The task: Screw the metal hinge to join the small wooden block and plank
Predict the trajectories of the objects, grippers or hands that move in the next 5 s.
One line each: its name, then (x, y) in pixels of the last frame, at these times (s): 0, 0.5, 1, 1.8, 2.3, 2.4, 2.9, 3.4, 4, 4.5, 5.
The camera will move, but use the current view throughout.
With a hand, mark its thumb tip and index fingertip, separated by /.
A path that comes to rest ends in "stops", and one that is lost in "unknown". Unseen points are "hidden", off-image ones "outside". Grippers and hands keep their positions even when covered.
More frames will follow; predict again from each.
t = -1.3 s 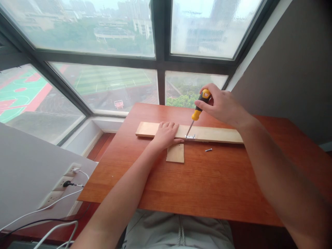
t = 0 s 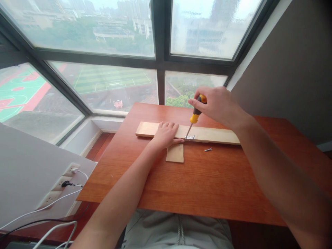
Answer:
right hand: (192, 101)/(196, 104) (195, 101)/(195, 103) (193, 98)/(193, 100) (192, 101)/(190, 97) (193, 100)/(191, 96) (194, 102)/(190, 96) (192, 98)/(193, 94) (192, 101)/(193, 98) (198, 109)/(193, 102) (199, 111)/(192, 98) (198, 111)/(195, 106)

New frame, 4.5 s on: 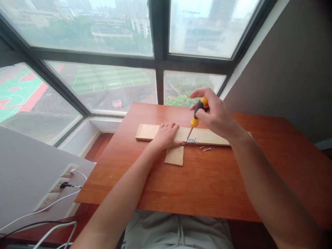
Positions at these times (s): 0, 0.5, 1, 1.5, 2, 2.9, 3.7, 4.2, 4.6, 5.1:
right hand: (198, 110)/(191, 98) (197, 111)/(194, 106) (195, 108)/(192, 103) (195, 106)/(198, 106) (197, 105)/(200, 103) (197, 105)/(200, 104) (198, 108)/(192, 106) (200, 106)/(194, 103) (203, 112)/(191, 107) (193, 107)/(193, 98)

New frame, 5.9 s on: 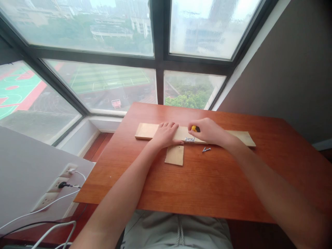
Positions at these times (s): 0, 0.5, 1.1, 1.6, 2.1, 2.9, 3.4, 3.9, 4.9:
yellow and black screwdriver: (196, 129) (219, 133) (220, 134) (214, 142) (216, 149) (215, 145) (190, 134) (190, 135) (193, 142)
metal hinge: (190, 140) (190, 140) (190, 140) (190, 140) (190, 140) (190, 140) (187, 141) (186, 142) (189, 147)
silver screw: (186, 140) (188, 138) (195, 139) (207, 146) (207, 151) stops
right hand: (191, 129)/(191, 131) (189, 135)/(194, 135) (196, 136)/(198, 138) (209, 145)/(211, 148) (210, 152)/(211, 154) (209, 148)/(213, 151) (185, 137)/(190, 138) (187, 138)/(190, 139) (192, 145)/(192, 147)

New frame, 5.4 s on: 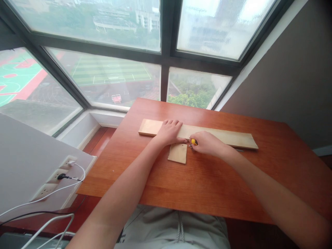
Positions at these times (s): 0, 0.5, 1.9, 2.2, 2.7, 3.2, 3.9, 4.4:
yellow and black screwdriver: (195, 142) (199, 140) (244, 146) (250, 141) (218, 129) (217, 132) (214, 137) (215, 136)
long wooden plank: (197, 133) (196, 133) (198, 133) (198, 133) (185, 128) (178, 124) (158, 119) (157, 118)
left hand: (188, 141)/(182, 127) (187, 142)/(182, 127) (187, 141)/(182, 127) (187, 141)/(182, 127) (175, 135)/(171, 122) (182, 132)/(178, 118) (162, 124)/(158, 113) (171, 124)/(170, 114)
right hand: (195, 145)/(194, 148) (198, 143)/(195, 145) (239, 131)/(235, 127) (259, 116)/(253, 102) (232, 125)/(226, 127) (222, 135)/(215, 133) (213, 136)/(211, 137) (214, 136)/(213, 136)

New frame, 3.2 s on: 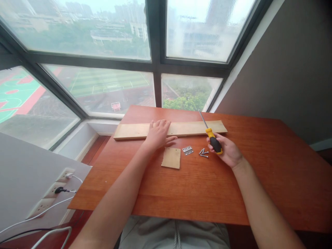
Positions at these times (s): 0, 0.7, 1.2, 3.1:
yellow and black screwdriver: (211, 135) (208, 139) (209, 139) (206, 142)
long wooden plank: (172, 129) (152, 125) stops
left hand: (176, 137)/(171, 123) (157, 130)/(153, 119) (165, 130)/(164, 120) (186, 149)/(193, 149)
right hand: (215, 137)/(209, 136) (207, 139)/(205, 139) (207, 139)/(208, 139) (203, 141)/(203, 139)

